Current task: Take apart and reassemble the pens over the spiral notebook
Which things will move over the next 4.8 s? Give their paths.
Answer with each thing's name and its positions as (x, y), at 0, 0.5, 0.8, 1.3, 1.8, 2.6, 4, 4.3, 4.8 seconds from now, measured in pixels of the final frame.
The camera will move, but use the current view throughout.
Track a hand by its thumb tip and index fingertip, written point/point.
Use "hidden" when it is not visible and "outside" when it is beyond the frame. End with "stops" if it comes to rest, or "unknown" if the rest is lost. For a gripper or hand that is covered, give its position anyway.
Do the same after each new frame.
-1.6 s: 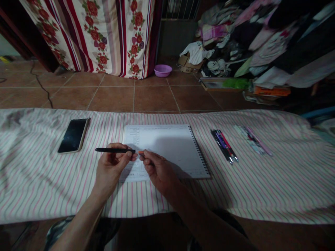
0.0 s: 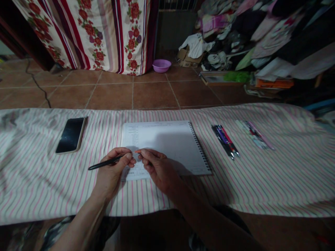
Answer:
black pen: (107, 162) (107, 161) (109, 160) (108, 160) (109, 160) (110, 159) (117, 158) (119, 158) (120, 160)
copper-orange pen barrel: (139, 153) (138, 154) (138, 154) (138, 154) (142, 156) (143, 157) (146, 159) (146, 159) (149, 159)
right hand: (143, 151)/(141, 156) (141, 152)/(139, 154) (141, 152)/(137, 154) (141, 154)/(136, 152) (140, 156)/(135, 155) (139, 155)/(134, 157) (139, 158)/(136, 157) (140, 158)/(137, 159) (142, 158)/(139, 158)

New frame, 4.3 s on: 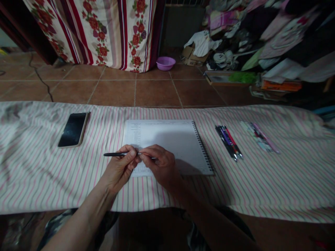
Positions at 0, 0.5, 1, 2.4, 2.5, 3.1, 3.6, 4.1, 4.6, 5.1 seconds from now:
black pen: (121, 154) (122, 157) (121, 162) (134, 159) (134, 158) (134, 157) (135, 158) stops
copper-orange pen barrel: (149, 156) (151, 156) (148, 158) (142, 157) (142, 157) (145, 149) stops
left hand: (137, 152)/(134, 153) (131, 154)/(137, 151) (133, 169)/(136, 182) (133, 164)/(135, 158) (133, 163)/(134, 158) (133, 163)/(135, 157) (134, 163)/(134, 157) (133, 165)/(134, 159) (135, 164)/(135, 161) (136, 163)/(137, 161)
right hand: (142, 155)/(139, 156) (144, 155)/(141, 156) (140, 157)/(138, 159) (138, 160)/(133, 158) (138, 157)/(134, 156) (140, 152)/(137, 151) (151, 146)/(149, 142) (144, 155)/(140, 151) stops

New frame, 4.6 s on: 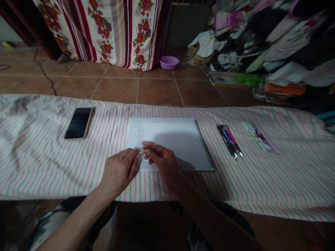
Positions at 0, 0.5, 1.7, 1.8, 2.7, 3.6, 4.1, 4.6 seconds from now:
black pen: (140, 154) (141, 152) (141, 154) (141, 155) (141, 160) (106, 170) (143, 159) (133, 161)
left hand: (139, 157)/(139, 154) (140, 156)/(141, 154) (140, 157)/(141, 157) (140, 157)/(141, 157) (140, 163)/(142, 161) (143, 168)/(145, 167) (141, 161)/(143, 163) (144, 160)/(143, 168)
right hand: (145, 151)/(143, 147) (147, 151)/(144, 146) (146, 155)/(142, 151) (146, 156)/(141, 154) (147, 162)/(142, 163) (149, 163)/(150, 171) (146, 159)/(145, 166) (149, 159)/(144, 157)

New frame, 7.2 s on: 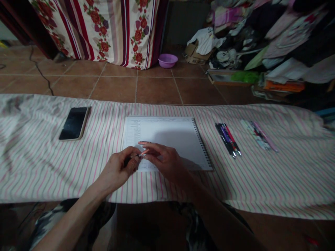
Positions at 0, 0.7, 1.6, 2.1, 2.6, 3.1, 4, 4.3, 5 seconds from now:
black pen: (131, 158) (131, 160) (136, 158) (138, 159) (138, 160) (138, 156) stops
left hand: (138, 158)/(140, 157) (139, 160)/(138, 162) (138, 160)/(138, 161) (137, 161)/(139, 163) (138, 163)/(139, 165) (141, 159)/(142, 153) stops
right hand: (145, 156)/(140, 144) (144, 158)/(142, 155) (144, 158)/(144, 158) (144, 158)/(144, 160) (143, 159)/(143, 161) (143, 159)/(139, 148) (146, 155)/(142, 155) (145, 155)/(142, 155) (147, 154)/(144, 153)

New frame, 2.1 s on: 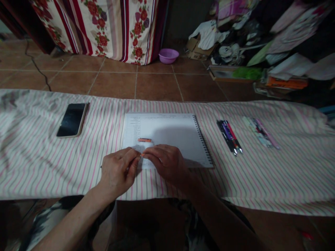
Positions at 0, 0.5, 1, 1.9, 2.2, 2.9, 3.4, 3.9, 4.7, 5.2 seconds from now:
black pen: (138, 156) (138, 157) (138, 153) (137, 155) (137, 155) (137, 154) (139, 153) (101, 165) (100, 165) (131, 160)
left hand: (137, 159)/(139, 160) (138, 160)/(139, 162) (141, 157)/(142, 150) (141, 156)/(141, 153) (141, 157)/(141, 154) (138, 155)/(140, 152) (139, 157)/(141, 153) (140, 158)/(142, 154) (139, 163)/(143, 159) (142, 158)/(145, 158)
right hand: (144, 155)/(144, 157) (143, 157)/(143, 159) (143, 156)/(139, 145) (146, 152)/(142, 152) (146, 152)/(142, 152) (147, 151)/(145, 151) (146, 153)/(144, 152) (147, 156)/(145, 156) (146, 159)/(145, 163) (149, 156)/(147, 156)

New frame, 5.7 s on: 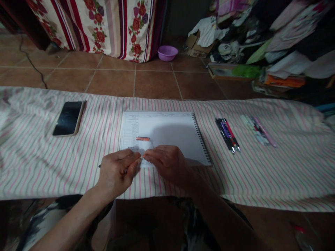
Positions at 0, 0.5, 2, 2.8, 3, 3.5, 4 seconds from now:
black pen: (126, 162) (98, 165) (136, 154) (130, 151) (127, 148) (122, 144) (124, 144)
left hand: (139, 160)/(143, 159) (137, 160)/(141, 158) (138, 159)/(142, 151) (132, 154)/(136, 149) (127, 152)/(130, 144) (120, 148)/(125, 141) (122, 149)/(127, 142)
right hand: (145, 157)/(145, 161) (144, 156)/(142, 162) (145, 152)/(142, 152) (145, 143)/(145, 131) (146, 139)/(145, 135) (146, 139)/(144, 139) (149, 138)/(146, 138)

